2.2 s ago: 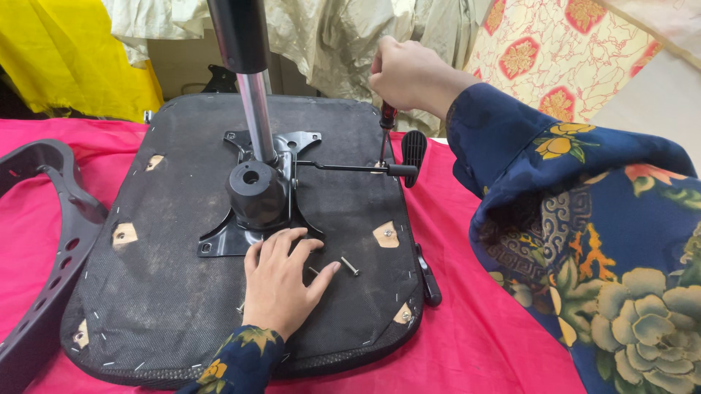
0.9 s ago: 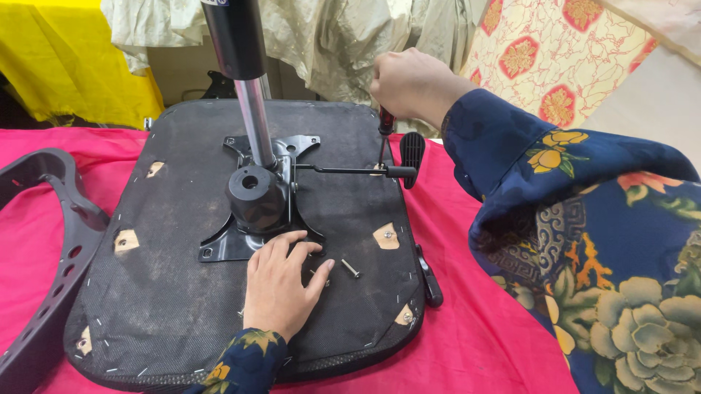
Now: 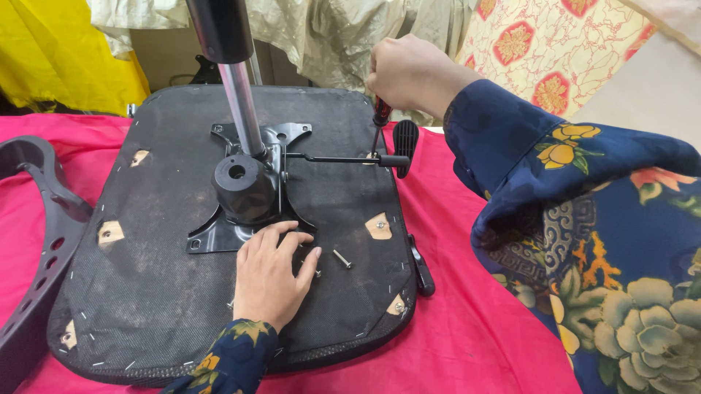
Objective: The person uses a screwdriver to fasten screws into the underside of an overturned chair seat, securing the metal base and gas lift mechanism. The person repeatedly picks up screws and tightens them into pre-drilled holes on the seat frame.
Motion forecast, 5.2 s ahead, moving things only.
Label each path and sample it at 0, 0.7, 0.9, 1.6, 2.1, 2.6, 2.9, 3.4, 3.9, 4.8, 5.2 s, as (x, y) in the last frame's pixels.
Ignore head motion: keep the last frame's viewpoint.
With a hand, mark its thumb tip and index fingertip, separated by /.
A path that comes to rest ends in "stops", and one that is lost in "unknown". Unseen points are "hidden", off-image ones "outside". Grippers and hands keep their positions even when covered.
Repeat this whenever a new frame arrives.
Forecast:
red and black screwdriver: (381, 111) (395, 108) (395, 108) (382, 104) (377, 109) (376, 114) (378, 103) stops
right hand: (379, 79)/(384, 81) (398, 78)/(401, 74) (402, 83)/(403, 69) (385, 75)/(385, 69) (373, 78)/(373, 71) (367, 71)/(367, 71) (371, 61)/(385, 69) (373, 72)/(373, 67) (368, 71)/(368, 64) (373, 75)/(374, 66) (371, 74)/(377, 75)

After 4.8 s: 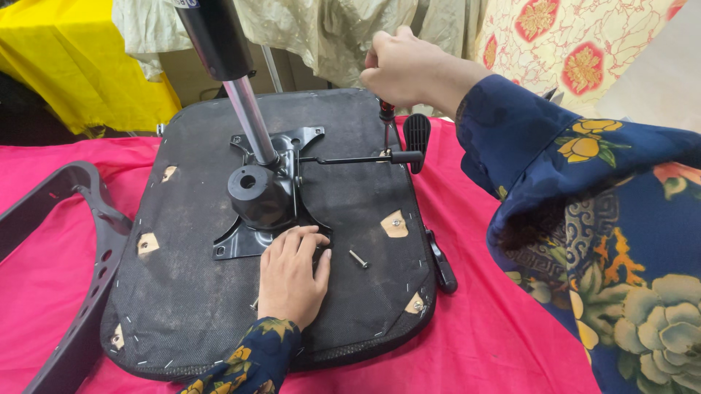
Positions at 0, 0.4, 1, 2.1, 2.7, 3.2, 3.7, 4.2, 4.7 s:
right hand: (378, 76)/(379, 67) (377, 76)/(384, 75) (384, 78)/(389, 78) (384, 72)/(387, 75) (382, 76)/(385, 74) (377, 89)/(370, 79) (385, 89)/(377, 78) (383, 88)/(383, 74) (380, 83)/(385, 79)

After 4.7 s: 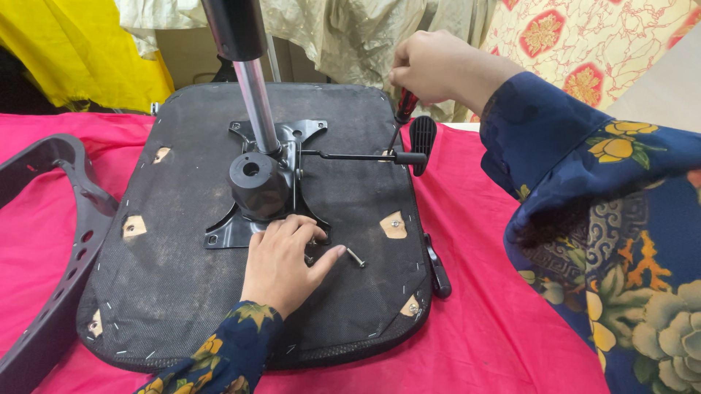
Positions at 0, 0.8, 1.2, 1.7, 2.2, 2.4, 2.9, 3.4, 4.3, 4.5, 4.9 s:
left hand: (338, 253)/(319, 240) (327, 259)/(323, 240) stops
right hand: (392, 81)/(398, 78) (394, 91)/(398, 76) (402, 74)/(401, 72) (404, 75)/(404, 78) (394, 88)/(391, 70) (401, 80)/(401, 78) (408, 82)/(408, 79) (401, 87)/(397, 76) (398, 83)/(403, 72) (392, 90)/(393, 70) (395, 91)/(397, 75)

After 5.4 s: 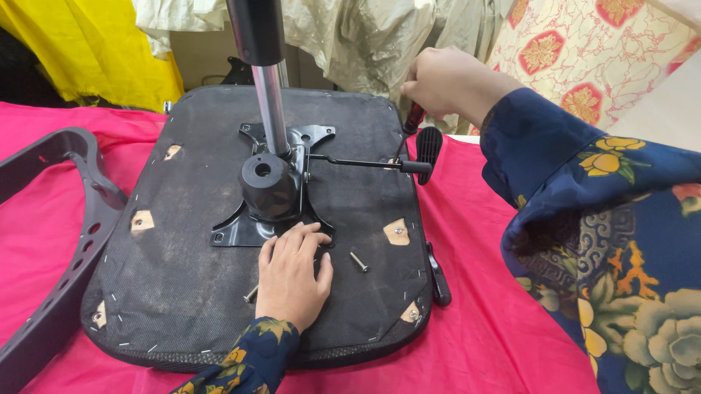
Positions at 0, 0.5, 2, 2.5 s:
right hand: (404, 91)/(417, 92) (415, 89)/(410, 91) (409, 94)/(405, 77) (407, 99)/(412, 79)

